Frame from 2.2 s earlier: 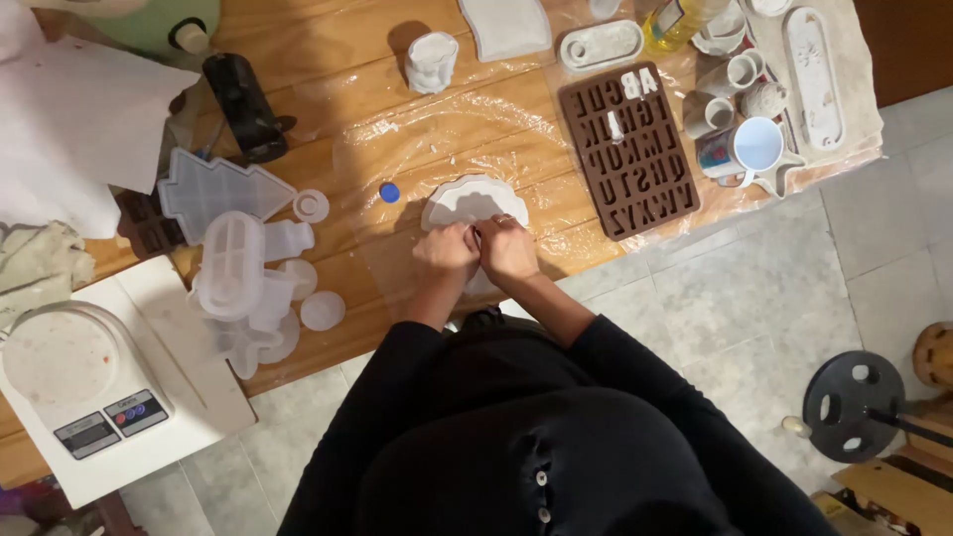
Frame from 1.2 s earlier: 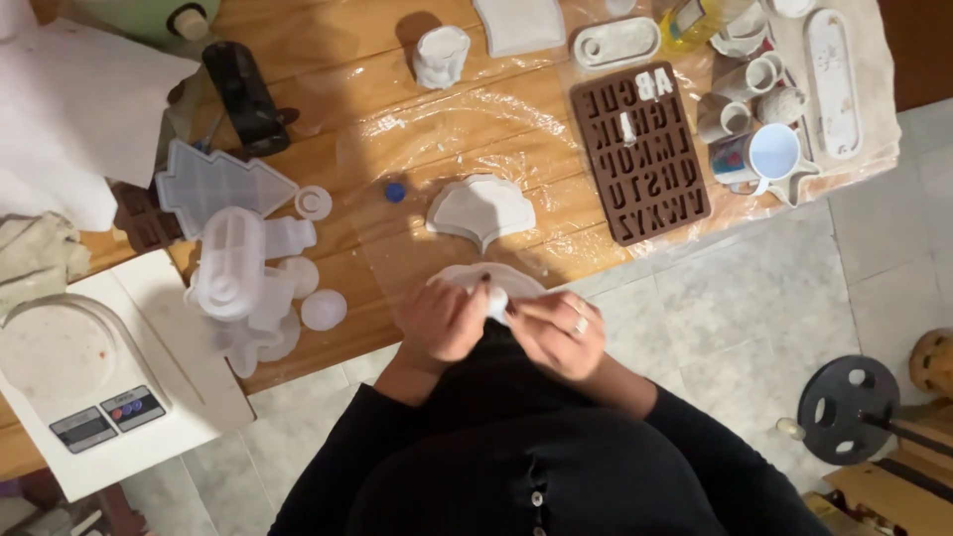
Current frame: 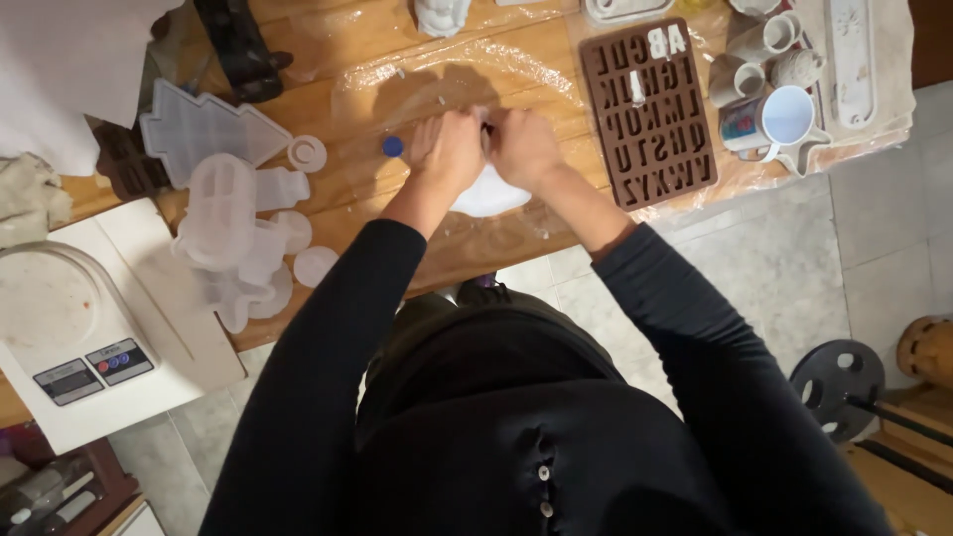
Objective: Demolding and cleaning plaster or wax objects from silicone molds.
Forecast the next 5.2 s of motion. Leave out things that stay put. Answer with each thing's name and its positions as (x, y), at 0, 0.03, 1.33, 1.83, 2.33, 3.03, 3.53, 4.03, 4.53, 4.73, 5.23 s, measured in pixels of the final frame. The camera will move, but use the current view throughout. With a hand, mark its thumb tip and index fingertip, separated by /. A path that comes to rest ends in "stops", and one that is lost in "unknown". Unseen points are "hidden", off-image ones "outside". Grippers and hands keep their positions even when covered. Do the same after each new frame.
translucent ginkgo leaf silicone mold: (488, 188) (486, 189) (490, 209) (481, 196) (480, 225) (473, 272) (479, 250) (489, 238) (487, 195) (480, 162) (543, 140)
left hand: (473, 131)/(472, 121) (474, 133)/(474, 124) (474, 182)/(472, 173) (473, 169)/(467, 177) (467, 169)/(465, 157) (454, 241)/(460, 232) (467, 230)/(469, 227) (467, 195)/(470, 195) (466, 173)/(481, 166) (469, 174)/(480, 148) (489, 206)/(499, 169)
right hand: (487, 131)/(487, 127) (483, 134)/(485, 130) (501, 190)/(491, 155) (491, 186)/(485, 159) (489, 192)/(481, 167) (483, 250)/(480, 243) (497, 219)/(494, 218) (504, 187)/(500, 194) (515, 156)/(502, 142) (507, 174)/(495, 129) (589, 137)/(558, 121)

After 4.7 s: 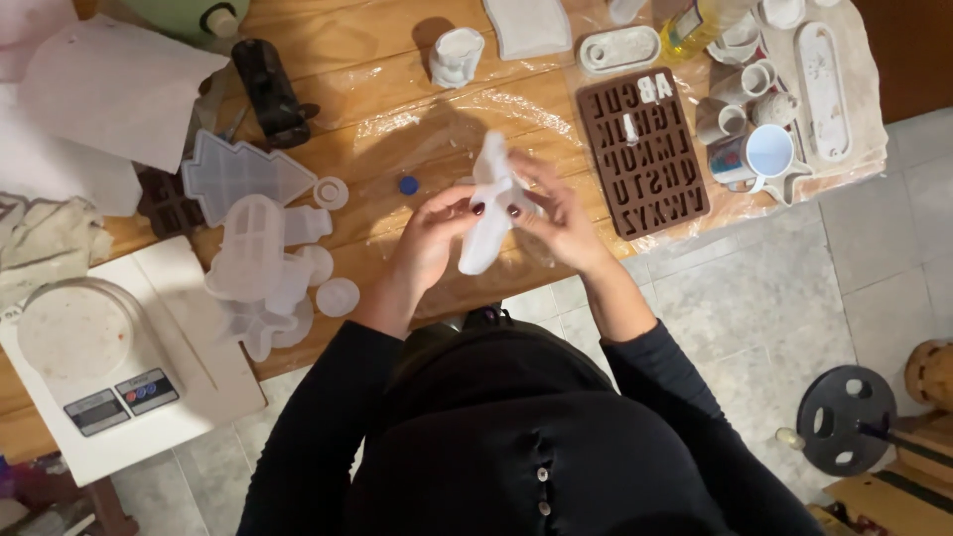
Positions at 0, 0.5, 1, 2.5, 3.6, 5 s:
translucent ginkgo leaf silicone mold: (487, 205) (538, 184) (485, 134) (234, 295) (220, 289) (220, 289)
white plaster ginkgo leaf dish: (501, 197) (501, 197) (501, 197) (501, 197) (533, 186) (537, 247)
small plaster stem fragment: hidden hidden hidden (495, 189) (548, 195) (603, 211)
left hand: (477, 218)/(486, 195) (496, 243)/(504, 210) (505, 178)/(526, 158) (353, 250)/(338, 227) (484, 225)/(481, 170) (474, 203)/(485, 188)
right hand: (511, 216)/(498, 179) (582, 182)/(554, 169) (583, 159)/(552, 150) (496, 195)/(494, 181) (553, 203)/(551, 202) (615, 219)/(608, 200)

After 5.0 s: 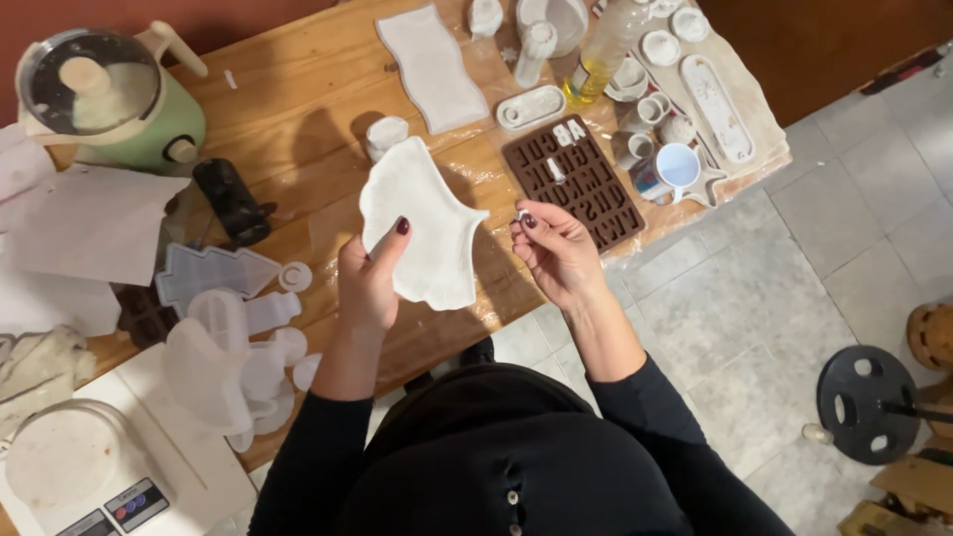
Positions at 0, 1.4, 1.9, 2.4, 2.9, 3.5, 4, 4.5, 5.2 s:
white plaster ginkgo leaf dish: (420, 223) (447, 230) (447, 233) (437, 237) (431, 240) (367, 245) (372, 234) (394, 258) (420, 235)
small plaster stem fragment: (523, 216) (507, 229) (508, 231) (504, 233) (536, 221) (473, 237) (464, 258) (476, 249) (491, 237)
left hand: (401, 228)/(411, 215) (407, 235)/(416, 225) (407, 236)/(413, 224) (409, 237)/(411, 225) (405, 234)/(415, 230) (364, 223)/(383, 242) (370, 228)/(389, 217) (360, 195)/(375, 194) (389, 223)/(393, 210)
right hand: (534, 221)/(525, 207) (507, 241)/(512, 219) (510, 240)/(515, 221) (508, 240)/(512, 224) (534, 226)/(538, 216) (472, 233)/(474, 206) (466, 259)/(456, 259) (479, 256)/(472, 249) (501, 233)/(492, 199)

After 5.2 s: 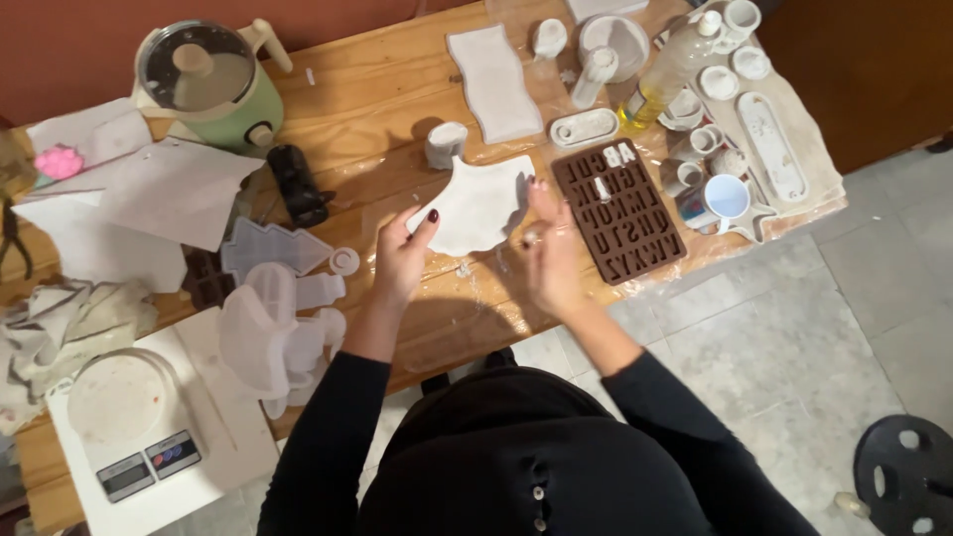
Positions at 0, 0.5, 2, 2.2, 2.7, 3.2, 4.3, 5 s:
white plaster ginkgo leaf dish: (476, 205) (483, 195) (521, 216) (521, 226) (512, 244) (558, 253) (744, 226) (760, 222)
small plaster stem fragment: (532, 238) (470, 255) hidden hidden hidden hidden hidden hidden
left hand: (435, 215)/(440, 204) (441, 228)/(448, 212) (492, 245)/(498, 231) (498, 241)/(493, 219) (438, 224)/(451, 226) (531, 277)/(536, 274) (725, 267)/(723, 250) (732, 293)/(729, 289)
right hand: (541, 235)/(537, 202) (469, 254)/(473, 249) (566, 229)/(553, 232) (556, 232)/(544, 236) (543, 248)/(533, 251) (597, 259)/(590, 255) (766, 202)/(756, 207) (843, 203)/(831, 200)

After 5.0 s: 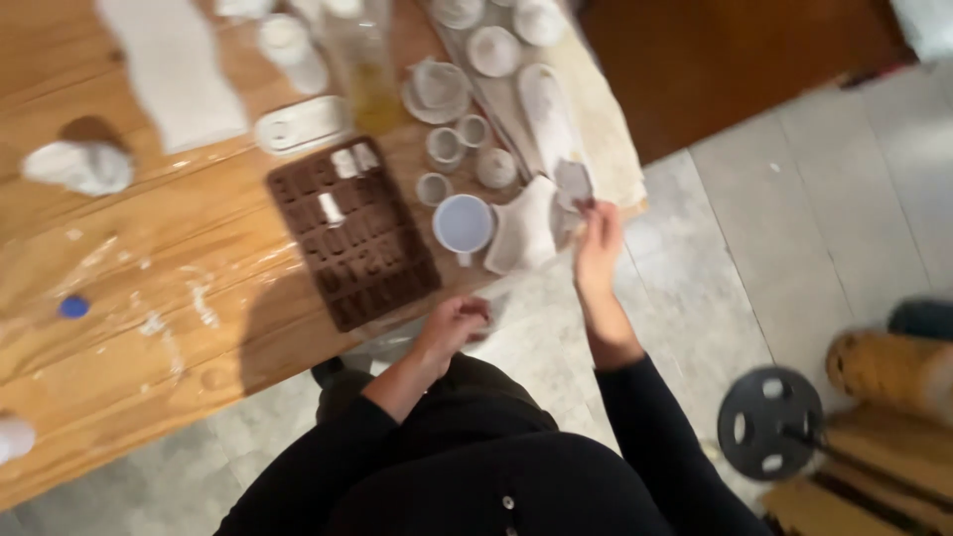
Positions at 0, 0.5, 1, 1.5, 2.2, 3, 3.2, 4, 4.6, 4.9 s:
wavy rectangular filled tray mold: (173, 69) (173, 69) (173, 69) (173, 69) (160, 64) (191, 99) (222, 154) (211, 299) (177, 272) (177, 272)
small pointed oval filled mold: (243, 7) (243, 7) (243, 7) (243, 7) (243, 7) (243, 7) (243, 7) (243, 7) (243, 7) (217, 49)
left hand: (483, 318)/(488, 308) (223, 426)/(222, 395) (57, 435)/(53, 395) (130, 383)/(114, 347) (155, 408)/(156, 384) (124, 419)/(129, 399) (120, 418)/(131, 400) (125, 449)/(135, 432) (167, 399)/(176, 383) (200, 389)/(195, 375)
right hand: (596, 211)/(588, 205) (292, 358)/(293, 350) (194, 367)/(188, 348) (157, 304)/(170, 266) (131, 96)/(202, 22) (178, 109)/(247, 46) (219, 162)/(291, 98) (232, 317)/(280, 250) (201, 106)/(242, 63) (259, 3)/outside

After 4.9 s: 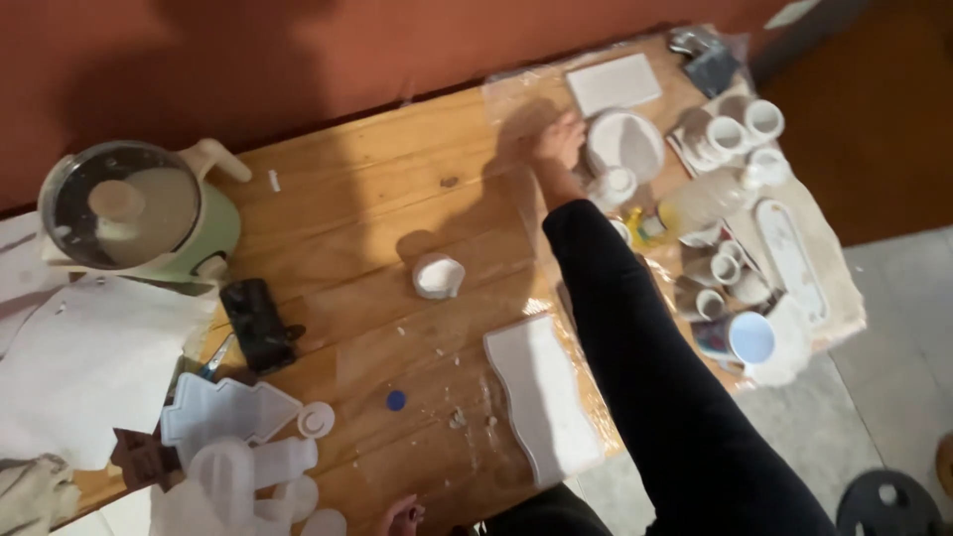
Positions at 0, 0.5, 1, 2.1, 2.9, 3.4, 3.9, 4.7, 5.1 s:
small pointed oval filled mold: (533, 177) (508, 251) (467, 395) stops
tall cylindrical filled mold: (612, 188) (612, 188) (612, 188) (509, 292) (363, 361) (355, 363) stops
small white plaster snowflake: hidden hidden hidden (561, 177) (561, 177) (561, 177) (561, 171) (513, 395) (482, 514)
left hand: (415, 493)/(411, 477) (417, 508)/(420, 490) (442, 527)/(448, 510) (422, 508)/(424, 490) (408, 532)/(412, 512) (405, 515)/(411, 498) (408, 484)/(414, 469) (451, 436)/(457, 419) (465, 493)/(469, 481)
right hand: (524, 139)/(572, 113) (498, 277)/(517, 227) (459, 424)/(472, 376) (505, 312)/(514, 264) (369, 381)/(343, 338) (390, 353)/(375, 302) (566, 177)/(579, 166) (522, 397)/(521, 372) (501, 492)/(501, 464)

